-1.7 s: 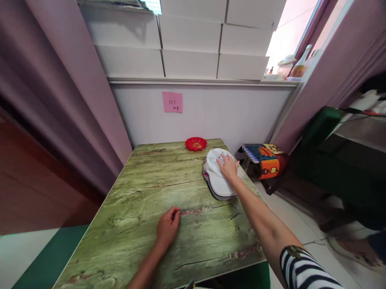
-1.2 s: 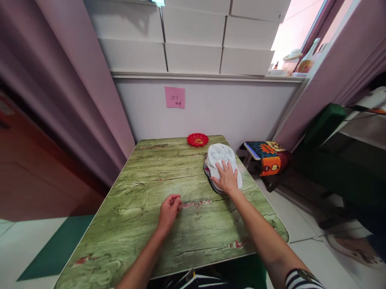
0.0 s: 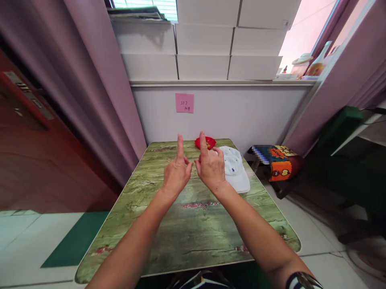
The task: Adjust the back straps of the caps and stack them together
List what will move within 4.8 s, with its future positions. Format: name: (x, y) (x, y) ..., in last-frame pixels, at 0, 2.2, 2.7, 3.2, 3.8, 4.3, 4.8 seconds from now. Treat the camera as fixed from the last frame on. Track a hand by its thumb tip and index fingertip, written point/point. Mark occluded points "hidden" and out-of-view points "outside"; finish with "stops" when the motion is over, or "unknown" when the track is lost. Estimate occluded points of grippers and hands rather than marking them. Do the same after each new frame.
white cap with small dark logo: (233, 169) (132, 194) (132, 194) (127, 190) (128, 187) (129, 190) (127, 191)
left hand: (193, 164)/(179, 139) (117, 207)/(118, 207) unknown
right hand: (198, 159)/(202, 134) (145, 222)/(148, 207) (145, 206)/(149, 200) (141, 195)/(145, 196) (142, 194)/(144, 188) (142, 198)/(144, 190) (141, 200)/(144, 189)

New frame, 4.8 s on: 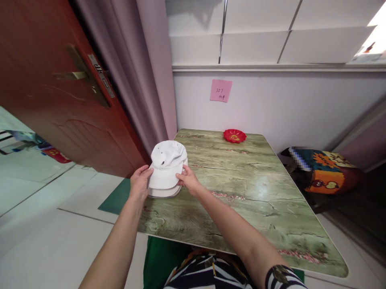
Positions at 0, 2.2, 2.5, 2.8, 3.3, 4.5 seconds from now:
white cap with small dark logo: (166, 164) hidden (253, 181) (234, 151) (217, 179) (217, 178)
white CK cap: (163, 192) hidden (279, 183) stops

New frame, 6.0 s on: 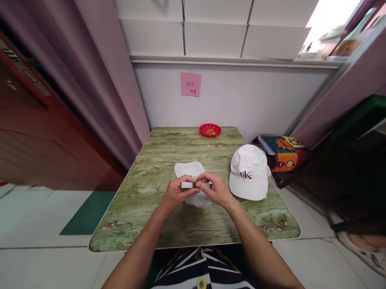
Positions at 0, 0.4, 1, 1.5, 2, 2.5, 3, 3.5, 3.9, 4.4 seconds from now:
white cap with small dark logo: (192, 181) (194, 183) (193, 184) (191, 184) (185, 198) (179, 185) (139, 177) (150, 179) stops
white CK cap: (249, 173) (249, 173) (249, 173) (249, 173) (249, 173) (249, 173) (249, 173) (249, 173) (248, 172) (219, 163)
left hand: (197, 190)/(195, 184) (196, 188)/(194, 182) (198, 186)/(195, 182) (185, 180)/(182, 175) (164, 194)/(170, 183) (167, 200)/(170, 188) (140, 170)/(129, 169) unknown
right hand: (198, 183)/(197, 183) (201, 181)/(202, 187) (195, 181)/(196, 189) (213, 174)/(208, 181) (203, 198)/(194, 192) (192, 167)/(189, 170) (195, 186)/(195, 187) (243, 175)/(242, 174) (259, 155)/(266, 154) (237, 152)/(233, 155)

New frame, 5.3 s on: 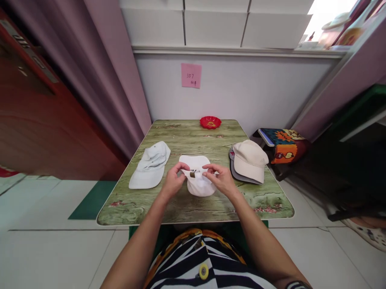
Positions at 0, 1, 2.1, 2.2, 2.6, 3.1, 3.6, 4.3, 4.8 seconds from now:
white CK cap: (198, 177) (202, 180) (201, 180) (201, 180) (200, 179) (196, 189) (167, 148) (149, 161) (149, 161)
left hand: (188, 174)/(189, 171) (200, 176)/(199, 171) (196, 170)/(196, 171) (193, 170)/(193, 171) (180, 164)/(180, 162) (165, 174)/(182, 168) (155, 154)/(153, 143) (138, 169)/(133, 166) (155, 178)/(146, 166)
right hand: (204, 174)/(204, 170) (203, 171)/(203, 174) (200, 172)/(202, 175) (205, 171)/(208, 173) (230, 175)/(221, 163) (217, 165)/(211, 161) (200, 157)/(194, 159) (210, 179)/(207, 181) (243, 169)/(253, 161)

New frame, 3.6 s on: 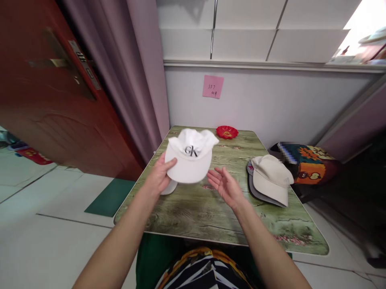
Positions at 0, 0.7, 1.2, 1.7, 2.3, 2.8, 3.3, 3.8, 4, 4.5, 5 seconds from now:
white CK cap: (190, 155) (167, 165) stops
beige cap: (271, 177) (271, 177) (272, 172) (276, 168) (229, 170) (222, 171) (218, 193) (223, 196) stops
left hand: (179, 160)/(176, 148) (156, 171)/(152, 168) (173, 184)/(165, 170) (186, 179)/(179, 170) (206, 157)/(222, 163) (217, 164)/(216, 160) (219, 186)/(218, 183) (227, 191)/(222, 187) (224, 188)/(221, 187) (223, 184)/(220, 183) (228, 180)/(223, 183)
right hand: (221, 168)/(215, 169) (229, 192)/(225, 194) (267, 186)/(278, 178) (285, 190)/(282, 178) (258, 201)/(250, 187) (241, 198)/(243, 180) (231, 184)/(228, 179) (227, 183)/(226, 186) (226, 184)/(226, 189) (220, 184)/(220, 179) (226, 178)/(221, 175)

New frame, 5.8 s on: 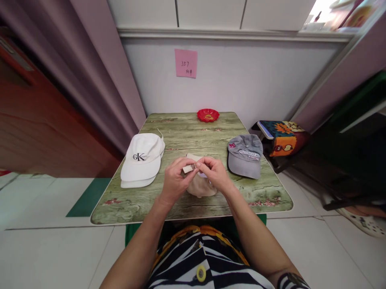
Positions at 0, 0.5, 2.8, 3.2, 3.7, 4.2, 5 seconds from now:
beige cap: (200, 178) (195, 172) (141, 154) stops
gray Always cap: (245, 155) (245, 155) (245, 155) (243, 154) (223, 145) (200, 147) (204, 168)
left hand: (199, 169)/(197, 166) (180, 159)/(176, 155) (128, 171)/(110, 164) (152, 176)/(140, 165) (182, 163)/(181, 158) (182, 149)/(180, 141) (203, 174)/(203, 173)
right hand: (196, 165)/(196, 171) (222, 169)/(217, 162) (247, 157)/(249, 156) (257, 150)/(261, 153) (241, 134)/(241, 133) (222, 157)/(225, 155) (204, 175)/(201, 167)

